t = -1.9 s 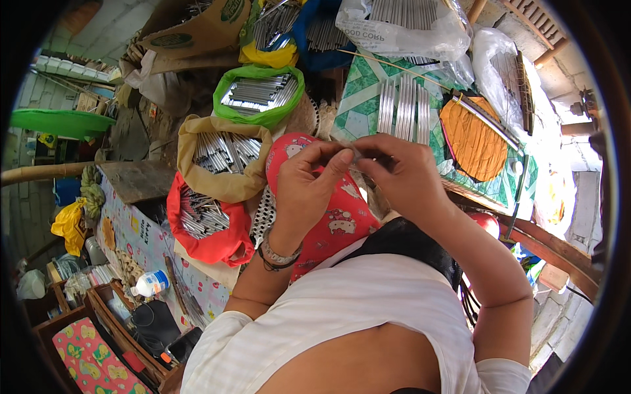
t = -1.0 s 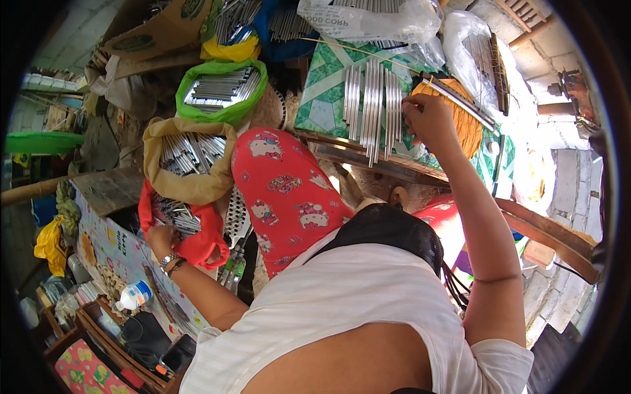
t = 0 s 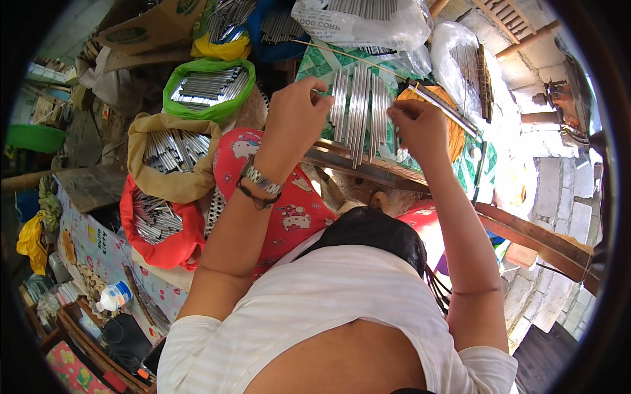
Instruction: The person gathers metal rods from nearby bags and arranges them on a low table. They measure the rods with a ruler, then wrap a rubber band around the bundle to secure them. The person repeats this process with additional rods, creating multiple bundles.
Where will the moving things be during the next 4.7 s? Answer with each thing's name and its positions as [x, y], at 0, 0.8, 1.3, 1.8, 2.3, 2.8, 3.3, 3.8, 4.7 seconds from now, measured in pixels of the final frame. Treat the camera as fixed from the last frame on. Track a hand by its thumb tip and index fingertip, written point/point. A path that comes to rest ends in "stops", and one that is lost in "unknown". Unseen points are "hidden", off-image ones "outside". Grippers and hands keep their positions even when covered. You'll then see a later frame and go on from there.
row of graduated metal rods: [359, 108] [354, 97] stops
short metal rod: [396, 136] [379, 98] [376, 79] stops
short metal rod: [320, 94] [334, 82] [330, 73] stops
left hand: [332, 103]/[325, 93] [330, 90]/[333, 79] [332, 106]/[329, 82] [358, 139]/[349, 97] [341, 101]/[324, 72] [299, 28]/[284, 22] [309, 26]/[293, 19] [308, 22]/[293, 17] [306, 21]/[287, 14]
right hand: [386, 112]/[389, 108] [382, 104]/[381, 99] [375, 122]/[376, 97] [362, 126]/[364, 93] [365, 113]/[369, 86] [364, 108]/[367, 86] [365, 106]/[371, 85] [364, 109]/[369, 86] [340, 99]/[341, 75]

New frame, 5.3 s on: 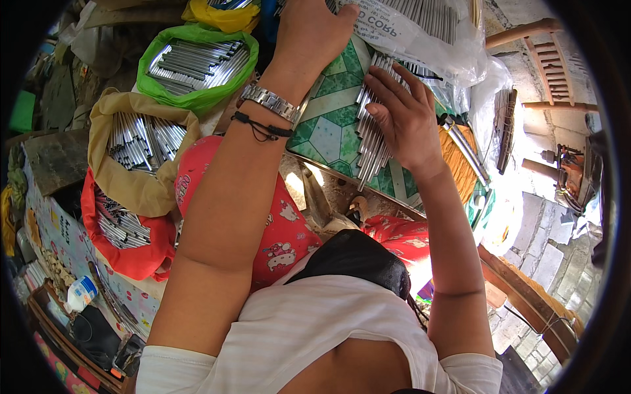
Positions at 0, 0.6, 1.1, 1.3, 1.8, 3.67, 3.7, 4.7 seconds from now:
short metal rod: [422, 116] [422, 116] [422, 116] [422, 116] hidden [410, 130] [410, 130] [414, 116]
left hand: [347, 9]/outside [353, 38]/[363, 31] [359, 47]/[366, 30] [356, 41]/[364, 32] [354, 37]/[356, 37] [347, 38]/[351, 36] stops
right hand: [362, 108]/[370, 79] [361, 110]/[370, 84] [377, 93]/[385, 72] [422, 89]/[418, 71] [375, 114]/[379, 93] [417, 142]/[413, 120] [417, 141]/[414, 119] [406, 147]/[414, 122]

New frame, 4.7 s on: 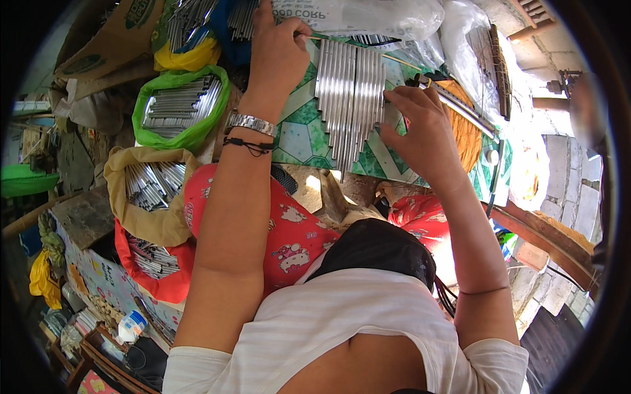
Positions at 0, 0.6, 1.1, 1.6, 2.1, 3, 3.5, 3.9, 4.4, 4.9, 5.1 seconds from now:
short metal rod: [383, 89] [383, 80] stops
right hand: [389, 123]/[390, 94] [393, 113]/[390, 85] [404, 119]/[389, 107] [397, 130]/[382, 122] [396, 137]/[374, 127] [379, 148]/[362, 143] [374, 155]/[354, 151] [370, 159]/[347, 152] [362, 153]/[341, 145] [359, 138]/[335, 127] [357, 131]/[333, 119]

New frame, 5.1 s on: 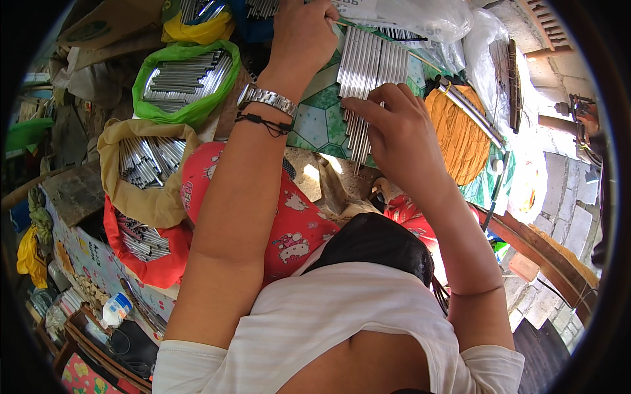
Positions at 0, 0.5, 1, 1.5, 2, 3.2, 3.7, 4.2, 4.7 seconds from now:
short metal rod: [343, 54] [343, 54] [343, 54] [343, 54] [343, 54] [324, 44] [323, 54] [381, 67] [465, 103]
left hand: [321, 18]/[325, 16] [321, 19]/[324, 16] [321, 13]/[324, 5] [410, 168]/[402, 164] [409, 162]/[403, 155] [325, 39]/[311, 31] [322, 50]/[329, 51] [307, 63]/[320, 55] [477, 109]/[478, 91]
right hand: [373, 123]/[351, 108] [368, 107]/[346, 89] [456, 103]/[448, 88] [489, 189]/[487, 179] [468, 186]/[467, 172] [532, 158]/[519, 140] [536, 160]/[523, 142] [546, 158]/[532, 141] [513, 147]/[495, 138]

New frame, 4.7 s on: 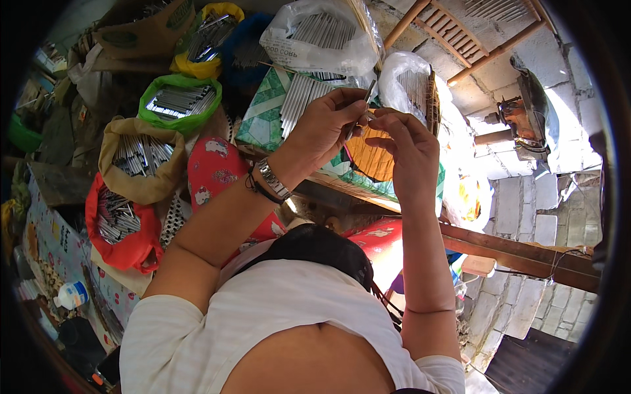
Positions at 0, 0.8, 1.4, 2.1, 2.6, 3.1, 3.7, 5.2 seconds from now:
short metal rod: [362, 106] [374, 117] [376, 119] [365, 120] [356, 123] [357, 130] [357, 133] hidden
left hand: [361, 102]/[367, 95] [372, 112]/[377, 106] [374, 115]/[379, 108] [378, 131]/[381, 122] [352, 128]/[350, 121] [354, 138]/[352, 133] [358, 141]/[356, 132] [355, 139]/[361, 120]
right hand: [389, 116]/[377, 116] [391, 122]/[382, 122] [395, 122]/[383, 122] [392, 125]/[392, 112] [394, 140]/[392, 144] [373, 119]/[370, 107] [370, 117]/[372, 115] [367, 112]/[371, 110]

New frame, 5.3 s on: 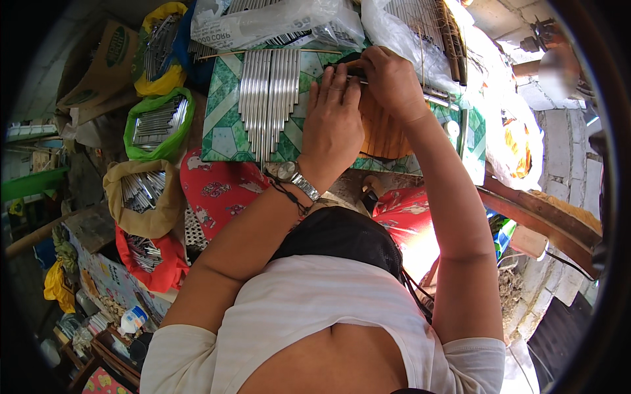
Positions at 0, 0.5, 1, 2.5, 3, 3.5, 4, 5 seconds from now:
thin wooden skewer: hidden [418, 39] [423, 57] [399, 71] [402, 70] [402, 70] [394, 48] [419, 39]
left hand: [353, 105]/[353, 79] [364, 101]/[355, 80] [365, 101]/[356, 78] [370, 110]/[361, 83] [370, 111]/[361, 83] [371, 111]/[361, 83] [370, 108]/[362, 83] [364, 103]/[356, 81]
right hand: [362, 62]/[367, 59] [369, 41]/[370, 25] [423, 67]/[437, 75] [379, 75]/[378, 68] [380, 72]/[379, 67] [379, 73]/[377, 66] [371, 63]/[371, 60] [481, 141]/[480, 140]

